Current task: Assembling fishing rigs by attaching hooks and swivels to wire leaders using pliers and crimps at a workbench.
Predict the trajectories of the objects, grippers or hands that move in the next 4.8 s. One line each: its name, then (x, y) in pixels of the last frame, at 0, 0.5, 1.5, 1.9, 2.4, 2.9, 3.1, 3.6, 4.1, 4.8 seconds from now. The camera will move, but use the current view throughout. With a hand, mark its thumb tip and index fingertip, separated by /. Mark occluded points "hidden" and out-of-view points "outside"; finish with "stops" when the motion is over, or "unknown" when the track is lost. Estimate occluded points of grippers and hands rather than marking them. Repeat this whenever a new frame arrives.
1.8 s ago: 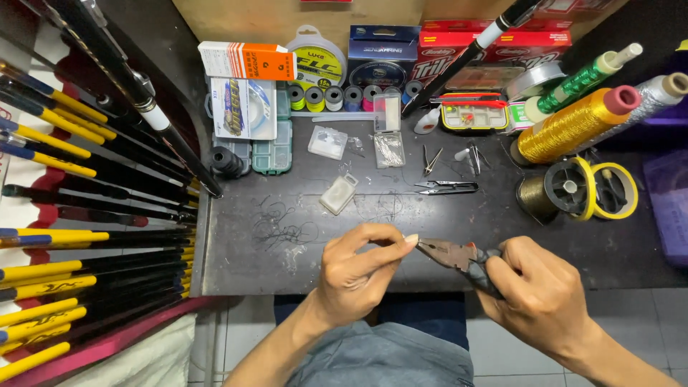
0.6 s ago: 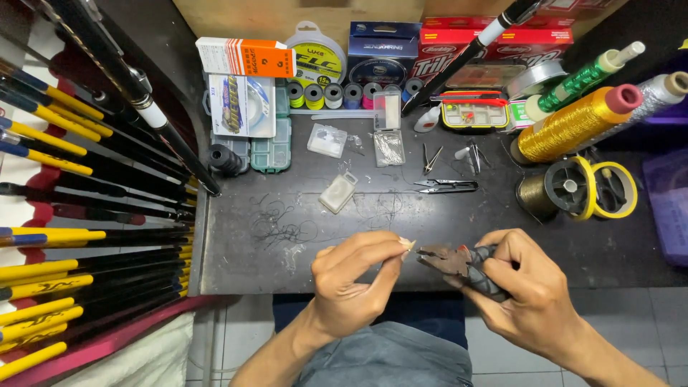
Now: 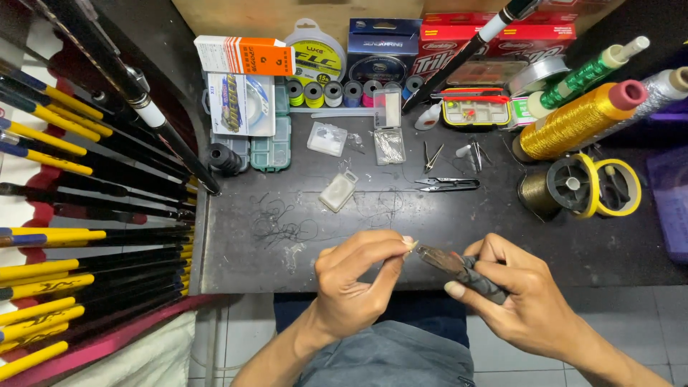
black-handled pliers: (467, 272) (468, 273) (482, 266) (455, 258) (428, 261) (436, 263) (440, 254) (440, 243) (443, 252) (443, 261)
small translucent plastic case with hang tab: (339, 190) (339, 190) (332, 188) (345, 196) (374, 240) (394, 248) (361, 222) (316, 187) (311, 194) (311, 194)
left hand: (403, 246)/(408, 246) (408, 247)/(419, 247) (389, 192)/(378, 185) (358, 199)/(345, 177) (383, 218)/(409, 217) (410, 216)/(413, 230) (412, 218)/(405, 212) (334, 183)/(310, 166) (413, 237)/(407, 218) (397, 242)/(399, 240)
right hand: (451, 287)/(474, 300) (449, 284)/(475, 287) (493, 267)/(478, 281) (459, 258)/(458, 277) (430, 261)/(446, 281) (432, 263)/(448, 281) (419, 251)/(435, 271) (429, 254)/(460, 248) (426, 264)/(470, 284) (420, 273)/(460, 286)

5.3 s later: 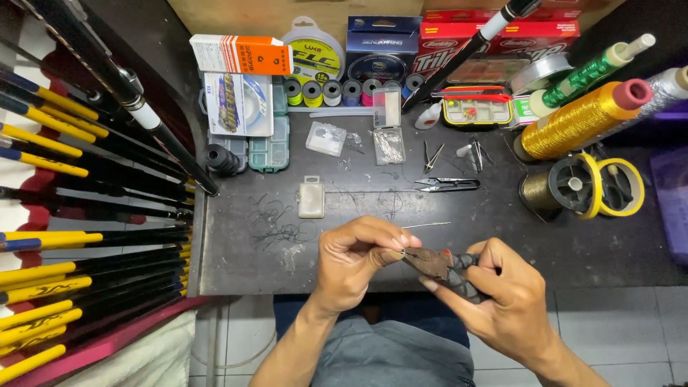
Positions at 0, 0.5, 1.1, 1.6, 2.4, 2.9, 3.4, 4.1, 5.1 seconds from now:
black-handled pliers: (447, 268) (451, 262) (451, 257) (466, 255) (468, 240) (464, 233) (478, 217) (478, 202) (482, 202)
thin straight metal wire: (415, 226) (415, 226) (415, 226) (415, 226) (415, 226) (415, 226) (415, 226) (394, 229) (379, 151)
left hand: (401, 254)/(398, 248) (401, 243)/(401, 243) (399, 234)/(400, 237) (338, 171)/(336, 174) (331, 247)/(339, 224) unknown
right hand: (429, 281)/(465, 289) (442, 259)/(489, 294) (440, 255)/(484, 288) (451, 263)/(485, 281) (451, 250)/(473, 264) (448, 244)/(474, 261) (468, 230)/(484, 234) (469, 214)/(483, 212) (386, 198)/(383, 195)

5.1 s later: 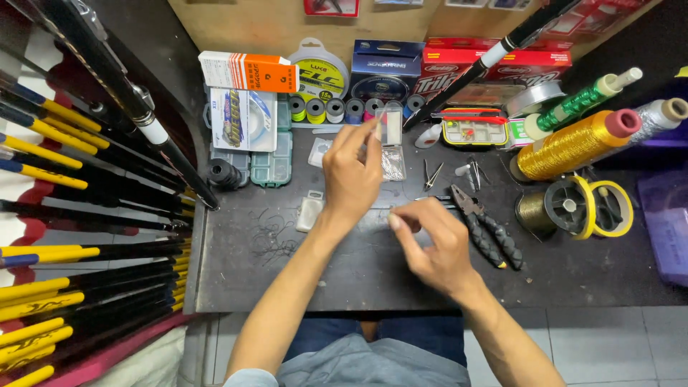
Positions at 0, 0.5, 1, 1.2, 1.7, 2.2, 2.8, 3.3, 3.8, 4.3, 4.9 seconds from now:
thin straight metal wire: (385, 171) (377, 128) (377, 130) (377, 130) (378, 132) (379, 133) (381, 134) (381, 133) (383, 137) (381, 133) hidden
left hand: (377, 136)/(381, 121) (372, 140)/(374, 124) (372, 148)/(376, 134) (373, 147)/(376, 136) (375, 148)/(378, 137) (375, 149)/(377, 138) (376, 150)/(379, 138) (376, 149)/(379, 139) (381, 151)/(382, 142) (376, 148)/(379, 138) (375, 149)/(379, 140)
right hand: (393, 217)/(390, 214) (389, 166)/(390, 159) (389, 164)/(388, 154) (391, 162)/(387, 153) (396, 156)/(392, 146) (400, 149)/(392, 140) (396, 147)/(393, 144) (397, 147)/(394, 146) (400, 144)/(403, 135) (407, 141)/(407, 130) (390, 162)/(386, 148)

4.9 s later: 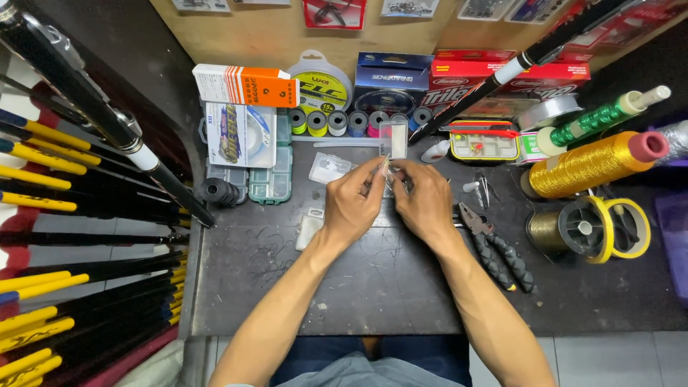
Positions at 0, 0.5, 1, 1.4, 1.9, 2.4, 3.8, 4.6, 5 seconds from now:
thin straight metal wire: hidden hidden hidden (384, 170) (383, 165) (371, 164) hidden hidden hidden
left hand: (380, 170)/(384, 160) (383, 171)/(385, 160) (380, 172)/(385, 164) (397, 174)/(400, 175) (395, 173)/(397, 180) (388, 171)/(390, 179) (378, 166)/(394, 177) (398, 179)/(402, 169) (395, 182)/(403, 167)
right hand: (395, 180)/(391, 165) (400, 172)/(399, 163) (409, 164)/(406, 153) (407, 165)/(409, 151) (405, 169)/(408, 153) (407, 165)/(410, 151) (415, 163)/(414, 161) (408, 171)/(407, 169) (408, 171)/(406, 169)

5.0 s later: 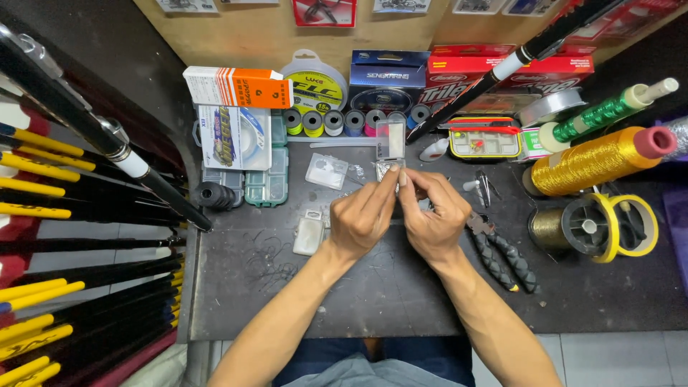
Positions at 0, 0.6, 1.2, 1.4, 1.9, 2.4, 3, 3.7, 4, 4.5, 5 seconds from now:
left hand: (390, 183)/(398, 168) (395, 183)/(403, 169) (401, 188)/(409, 174) (396, 191)/(411, 178) (391, 184)/(405, 174) (392, 182)/(402, 170) (396, 183)/(404, 172) (395, 189)/(399, 171) (374, 174)/(376, 153) (367, 168)/(367, 150) (371, 175)/(373, 157)
right hand: (403, 172)/(401, 170) (440, 166)/(422, 169) (414, 171)/(404, 166) (406, 176)/(400, 173) (408, 173)/(402, 173) (412, 171)/(404, 173) (414, 171)/(410, 171) (414, 170)/(409, 171) (424, 166)/(419, 162) (424, 169)/(417, 168) (457, 185)/(450, 186)

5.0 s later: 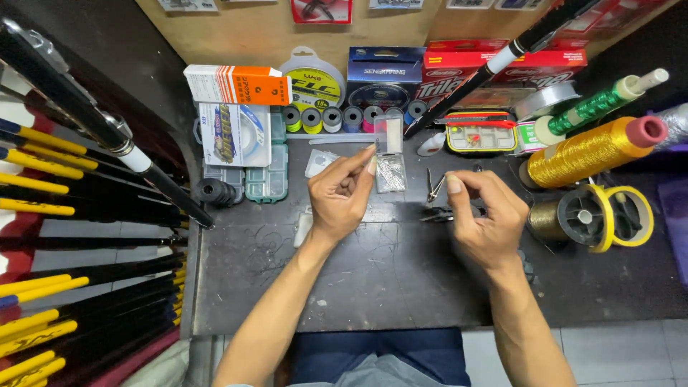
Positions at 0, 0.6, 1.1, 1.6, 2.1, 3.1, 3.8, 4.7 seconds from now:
black-handled pliers: (523, 263) (480, 229) (509, 280) (485, 306) (482, 307) (486, 314) (487, 301) (483, 312)
left hand: (370, 167)/(372, 149) (396, 189)/(399, 173) (409, 266)/(413, 257) (411, 293)/(418, 286) (410, 293)/(419, 288) (420, 288)/(429, 297) (419, 285)/(424, 291) (422, 287)/(432, 294)
right hand: (454, 175)/(448, 176) (475, 239)/(487, 216) (488, 291)/(526, 293) (466, 322)/(503, 324) (466, 321)/(500, 320) (469, 333)/(492, 343) (493, 294)/(530, 330) (462, 322)/(495, 335)

